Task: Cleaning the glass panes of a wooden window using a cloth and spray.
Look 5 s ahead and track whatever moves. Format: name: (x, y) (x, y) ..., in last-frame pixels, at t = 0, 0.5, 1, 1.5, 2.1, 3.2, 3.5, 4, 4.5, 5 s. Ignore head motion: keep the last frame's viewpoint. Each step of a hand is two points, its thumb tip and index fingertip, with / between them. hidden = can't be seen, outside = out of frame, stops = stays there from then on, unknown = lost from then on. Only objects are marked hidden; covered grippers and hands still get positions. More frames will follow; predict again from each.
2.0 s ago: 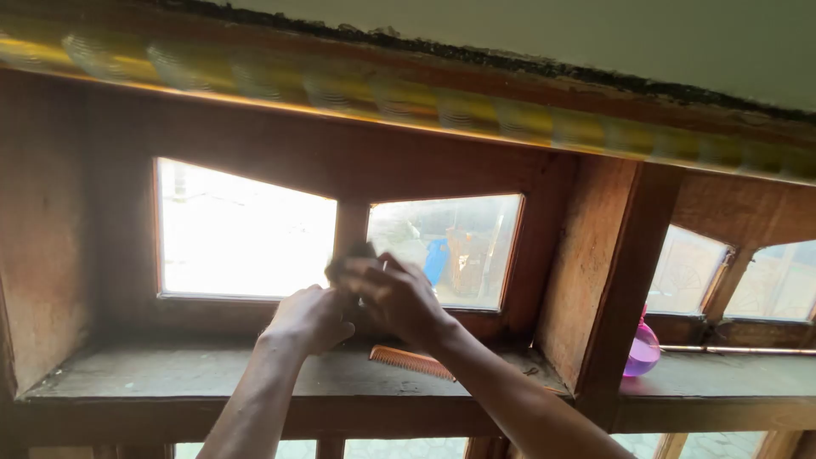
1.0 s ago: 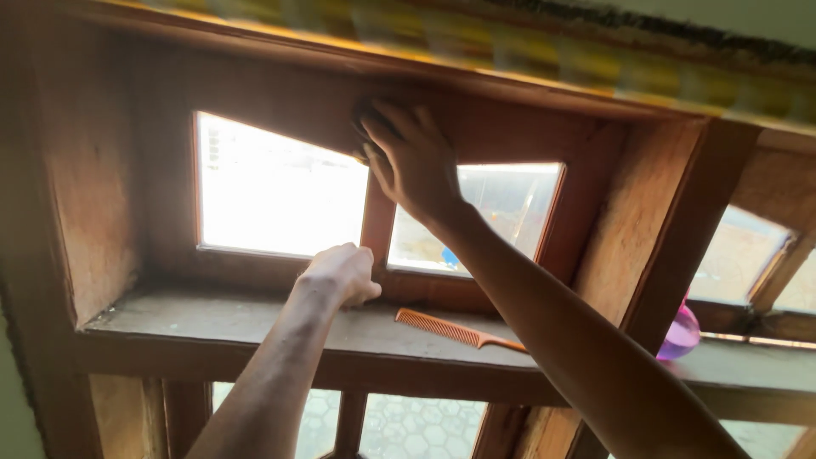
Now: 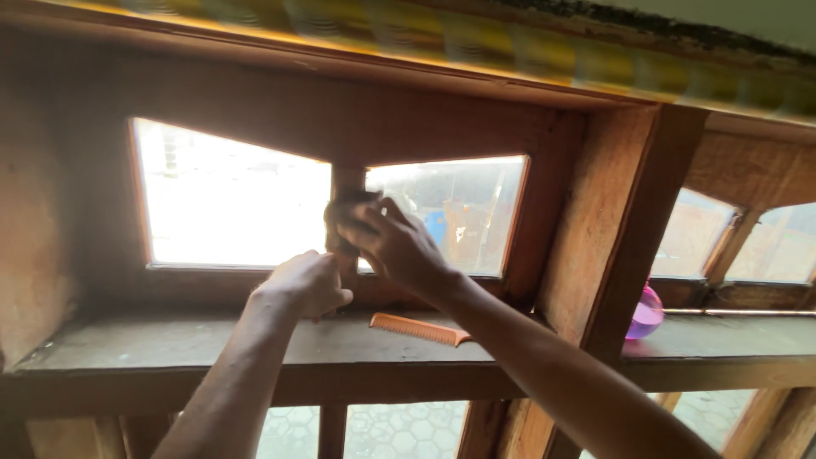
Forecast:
dark brown cloth: (347, 219) (348, 236) (368, 283) (360, 284) (360, 282) (468, 261) (474, 235) (491, 185) (494, 157) (495, 133)
wooden two-pane window sash: (347, 198) (344, 203) (343, 203) (350, 205) (312, 195) (317, 185) (312, 197) (316, 203) (325, 200) (315, 202)
left hand: (346, 296)/(329, 309) (329, 295)/(337, 287) (315, 294)/(304, 306) (333, 296)/(320, 292) (308, 293)/(295, 293) (329, 283)/(314, 294) (324, 295)/(302, 307) (326, 299)/(310, 300) (334, 295)/(319, 291) (322, 298)/(310, 294)
right hand: (358, 246)/(343, 223) (346, 272)/(334, 256) (388, 310)/(368, 305) (367, 320)/(353, 309) (385, 306)/(364, 304) (491, 278)/(471, 275) (487, 253)/(479, 237) (497, 211)/(500, 182) (489, 181)/(504, 139) (502, 160)/(507, 126)

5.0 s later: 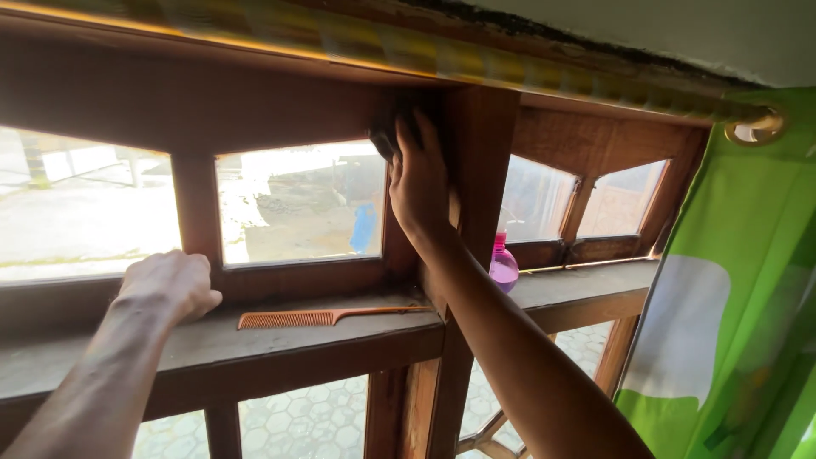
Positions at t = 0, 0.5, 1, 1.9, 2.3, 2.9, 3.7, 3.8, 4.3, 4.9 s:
dark brown cloth: (390, 130) (389, 243) (340, 254) (246, 115) (268, 114) (435, 131) (340, 279) (323, 280) (290, 170) (94, 94)
wooden two-pane window sash: (196, 194) (200, 191) (238, 186) (246, 193) (235, 195) (241, 193) (237, 197) (240, 196) (243, 199) (251, 197)
left hand: (210, 299)/(194, 296) (221, 295)/(199, 300) (253, 287)/(232, 288) (253, 293)/(238, 293) (248, 297)/(227, 301) (253, 296)/(234, 303) (253, 295)/(230, 300) (256, 293)/(233, 304) (254, 301)/(239, 320) (258, 293)/(244, 297)
right hand: (397, 156)/(401, 125) (388, 267)/(397, 242) (352, 284)/(339, 259) (275, 149)/(241, 103) (300, 146)/(270, 111) (432, 153)/(437, 128) (363, 286)/(348, 267) (341, 289)/(329, 274) (306, 205)/(311, 167) (150, 123)/(98, 74)

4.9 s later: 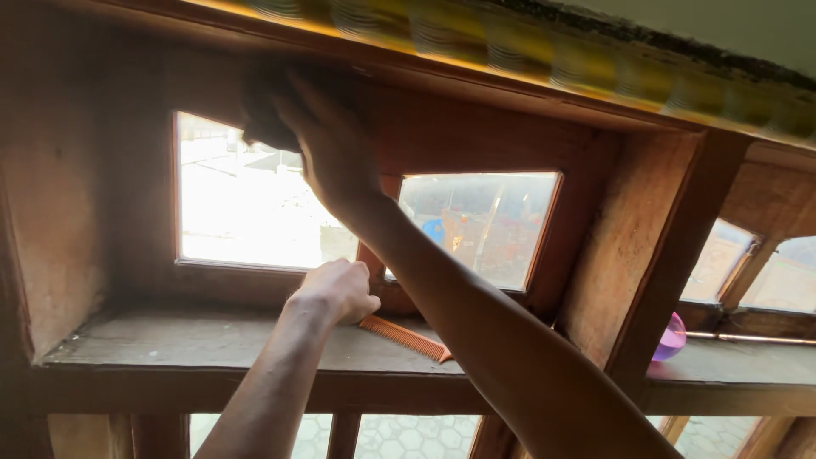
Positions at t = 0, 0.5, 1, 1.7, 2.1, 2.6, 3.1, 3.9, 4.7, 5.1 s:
dark brown cloth: (272, 112) (199, 135) (180, 262) (280, 271) (318, 231) (417, 335) (457, 285) (537, 294) (687, 342) (664, 302)
wooden two-pane window sash: (380, 210) (380, 208) (375, 217) (370, 217) (373, 207) (388, 221) (393, 212) (333, 209) (333, 209) hidden
left hand: (371, 303)/(356, 305) (367, 305)/(357, 315) (361, 311)/(351, 283) (361, 304)/(350, 309) (359, 298)/(344, 301) (370, 310)/(354, 325) (380, 303)/(360, 323) (497, 292)/(487, 326) (711, 333)/(705, 345) (680, 314)/(679, 300)
right hand: (307, 138)/(279, 95) (238, 143)/(181, 109) (196, 270)/(176, 274) (298, 273)/(293, 291) (331, 215)/(326, 210) (431, 302)/(423, 298) (470, 287)/(475, 250) (553, 296)/(560, 265) (726, 367)/(734, 309) (721, 330)/(721, 291)

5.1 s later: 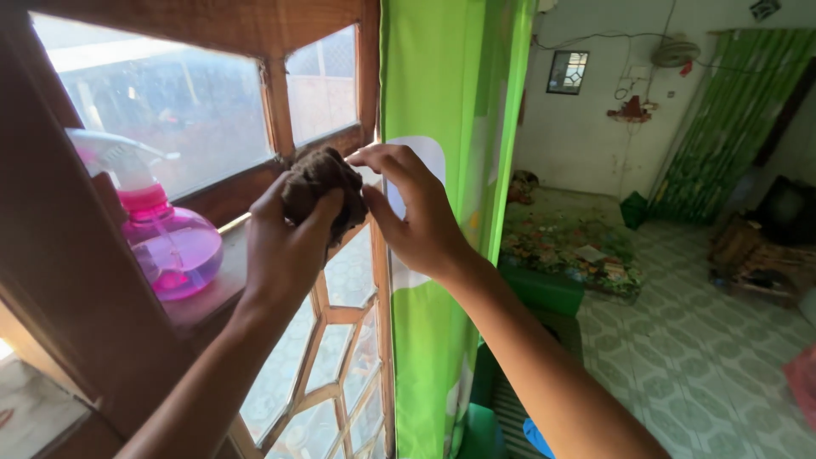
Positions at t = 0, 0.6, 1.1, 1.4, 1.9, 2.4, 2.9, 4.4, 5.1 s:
dark brown cloth: (323, 189) (302, 199) (297, 201) (289, 196) (280, 192) (270, 185) (264, 188) (170, 219) (176, 202)
green curtain with white patches: (449, 204) (449, 204) (415, 165) (408, 141) (425, 170) (475, 193) stops
wooden two-pane window sash: (275, 92) (275, 92) (275, 92) (275, 92) (275, 92) (275, 92) (275, 92) (238, 150) (236, 147)
left hand: (336, 194)/(332, 180) (306, 204)/(292, 196) (300, 206)/(293, 199) (292, 204)/(283, 199) (284, 197)/(272, 182) (273, 190)/(273, 175) (260, 181)/(268, 187) (180, 229)/(173, 230) (181, 201)/(180, 208)
right hand: (366, 191)/(352, 160) (348, 199)/(323, 149) (349, 218)/(371, 207) (362, 215)/(381, 206) (391, 163)/(403, 170) (354, 177)/(357, 162) (318, 186)/(316, 183) (270, 245)/(289, 253) (257, 246)/(278, 255)

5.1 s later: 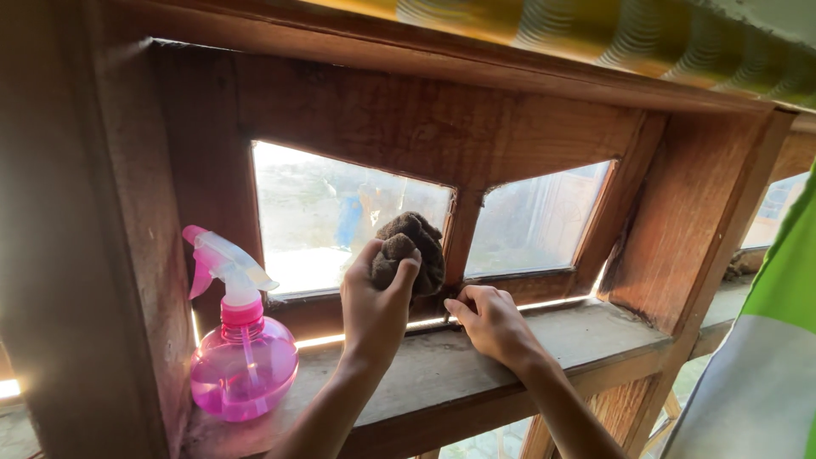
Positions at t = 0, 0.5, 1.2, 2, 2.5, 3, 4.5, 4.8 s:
dark brown cloth: (409, 252) (405, 269) (398, 272) (392, 274) (404, 269) (409, 272) (380, 262) (378, 240)
black tail comb: hidden hidden (420, 332) (466, 374) (449, 341) stops
wooden two-pane window sash: (467, 219) (448, 222) (434, 224) (434, 224) (453, 219) (460, 214) (433, 209) (434, 217)
left hand: (414, 253)/(409, 258) (406, 266)/(402, 262) (402, 274)/(397, 269) (389, 260)/(384, 254) (403, 261)/(393, 257) (411, 266)/(396, 259) (375, 253)/(354, 243) (376, 232)/(372, 225)
right hand: (447, 300)/(461, 313) (429, 305)/(437, 312) (433, 335)/(452, 333) (485, 358)/(471, 333) (433, 308)/(457, 319) (446, 295)/(457, 305) (430, 285)/(452, 307) (394, 289)/(390, 295)

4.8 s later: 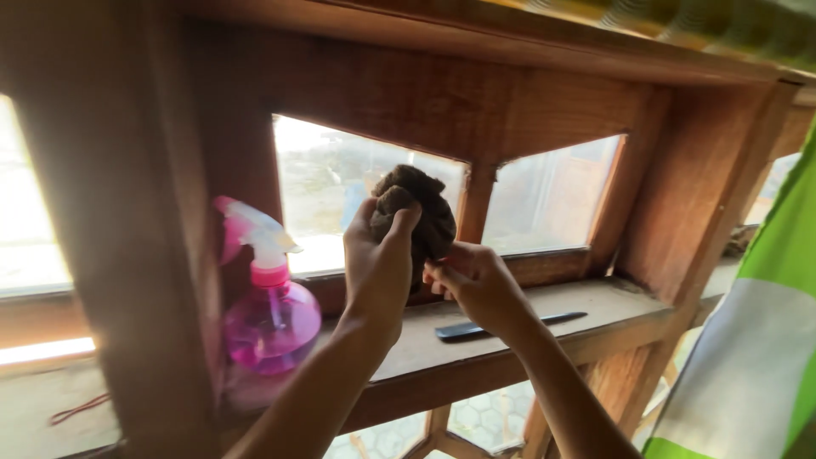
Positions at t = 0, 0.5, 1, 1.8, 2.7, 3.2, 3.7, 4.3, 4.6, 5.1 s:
dark brown cloth: (414, 214) (382, 192) (387, 170) (410, 187) (382, 186) (370, 161) (375, 147) (382, 169) (395, 181) (462, 226)
pink spray bottle: (270, 310) (262, 288) (372, 275) (527, 273) (508, 313) (466, 269) (491, 292) (542, 307) (555, 309) (618, 356)
left hand: (413, 205)/(408, 199) (391, 200)/(380, 175) (371, 166)/(377, 173) (401, 175)/(402, 175) (379, 176)/(375, 175) (376, 163)/(369, 159) (384, 150)/(381, 143) (387, 170)/(383, 157) (398, 182)/(391, 164) (451, 216)/(452, 214)
right hand: (426, 266)/(421, 272) (277, 312)/(298, 301) (382, 231)/(401, 210) (531, 208)/(525, 212) (498, 249)/(494, 260) (459, 207)/(452, 203) (474, 223)/(470, 235) (536, 233)/(530, 255) (557, 237)/(551, 250) (590, 256)/(594, 230)

